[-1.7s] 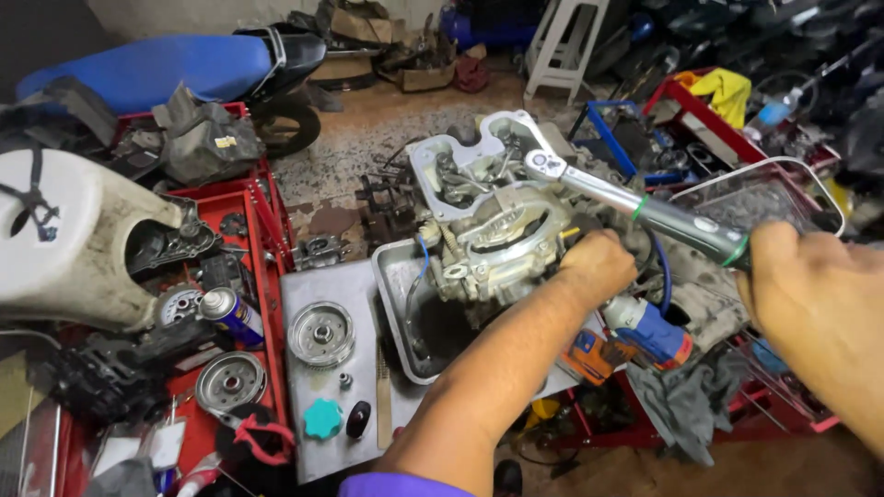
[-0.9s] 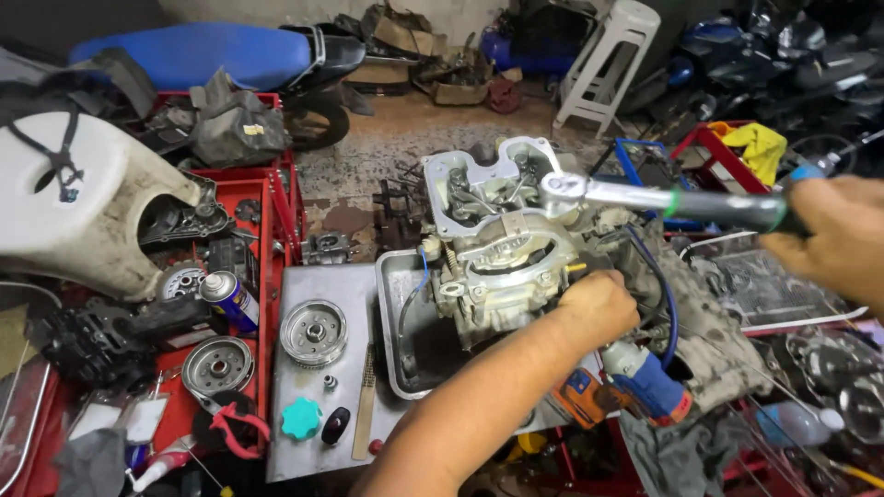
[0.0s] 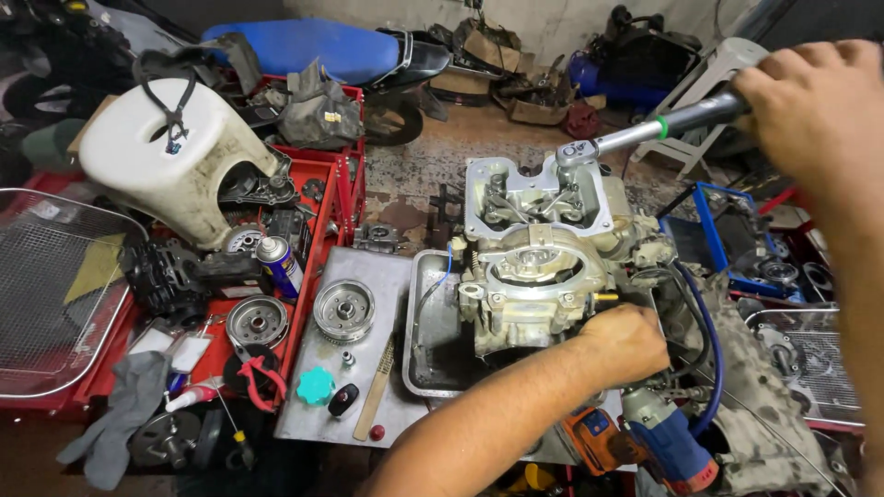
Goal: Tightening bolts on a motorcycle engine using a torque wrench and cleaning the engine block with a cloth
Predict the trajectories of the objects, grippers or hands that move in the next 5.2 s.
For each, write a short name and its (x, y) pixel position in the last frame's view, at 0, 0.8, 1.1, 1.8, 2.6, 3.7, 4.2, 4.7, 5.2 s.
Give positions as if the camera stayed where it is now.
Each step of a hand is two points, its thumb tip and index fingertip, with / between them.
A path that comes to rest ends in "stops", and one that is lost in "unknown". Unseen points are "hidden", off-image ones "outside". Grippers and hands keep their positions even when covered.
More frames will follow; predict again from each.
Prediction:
torque wrench with grey and green handle: (668, 124) (692, 191) (683, 209) (680, 206) (574, 253) (459, 339) (457, 292) (443, 286) (412, 293)
left hand: (643, 354)/(639, 353) (651, 366)/(648, 364) (657, 367)/(651, 365) (645, 360)/(639, 357) (605, 413)/(617, 388) (467, 410)/(472, 352) (427, 374)/(414, 298) (383, 367)/(378, 322) (342, 341)/(340, 317)
right hand: (741, 128)/(756, 102) (785, 239)/(830, 232) (794, 260)/(820, 278) (770, 268)/(828, 267) (710, 330)/(738, 289) (688, 276)/(713, 249) (638, 308)/(645, 297) (640, 308)/(643, 269) (639, 317)/(645, 278)

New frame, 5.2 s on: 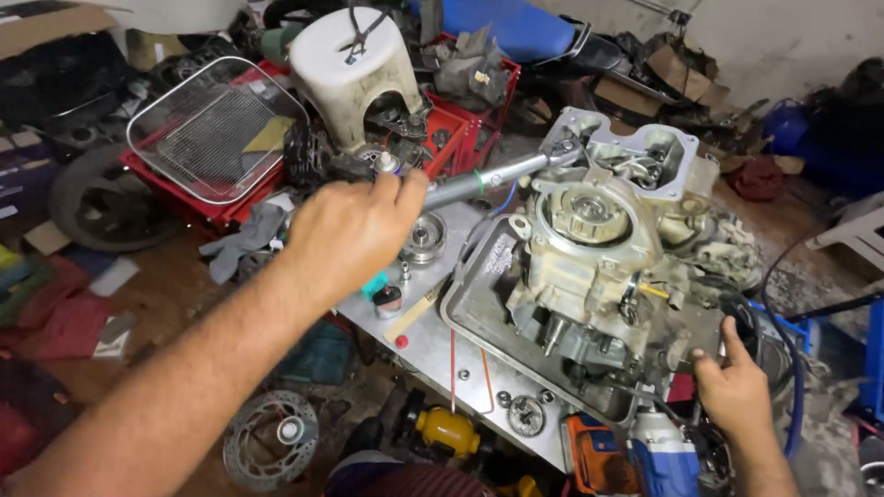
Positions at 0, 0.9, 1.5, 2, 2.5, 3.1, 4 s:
torque wrench with grey and green handle: (467, 185) (479, 197) (476, 137) (395, 309) (408, 332) (405, 338) (401, 349)
left hand: (400, 198)/(405, 177) (448, 246)/(441, 220) (468, 218)/(462, 188) (367, 246)/(394, 263) (373, 240)/(396, 262) (370, 239)/(395, 265) (352, 253)/(378, 277)
right hand: (701, 355)/(729, 323) (703, 348)/(731, 318) (497, 422)/(510, 382) (456, 457)/(465, 415) outside/(490, 455) outside/(494, 485) (507, 484)/(473, 441)

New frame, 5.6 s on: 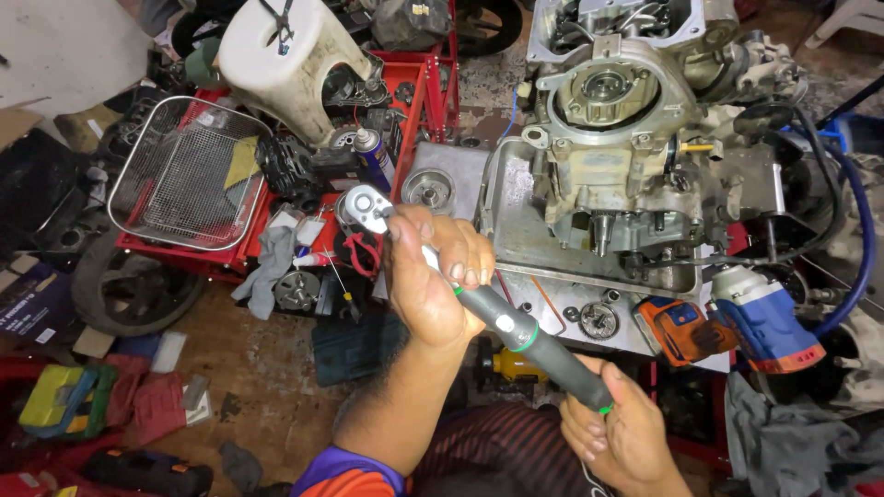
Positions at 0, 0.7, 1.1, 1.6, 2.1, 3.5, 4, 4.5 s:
torque wrench with grey and green handle: (475, 298) (483, 303) (489, 312) (504, 323) (539, 344) (506, 277) (512, 276) (619, 243)
left hand: (395, 226)/(431, 240) (399, 233)/(437, 247) (401, 245)/(442, 260) (428, 264)/(470, 279) (474, 289)/(512, 300) (455, 181)/(485, 204) (466, 186)/(496, 210) (606, 187)/(611, 183)
right hand: (616, 373)/(567, 356) (615, 403)/(597, 363) (627, 413)/(609, 360) (609, 393)/(593, 369) (670, 382)/(618, 356) (607, 388)/(597, 353) (630, 382)/(610, 336) (621, 312)/(653, 273)

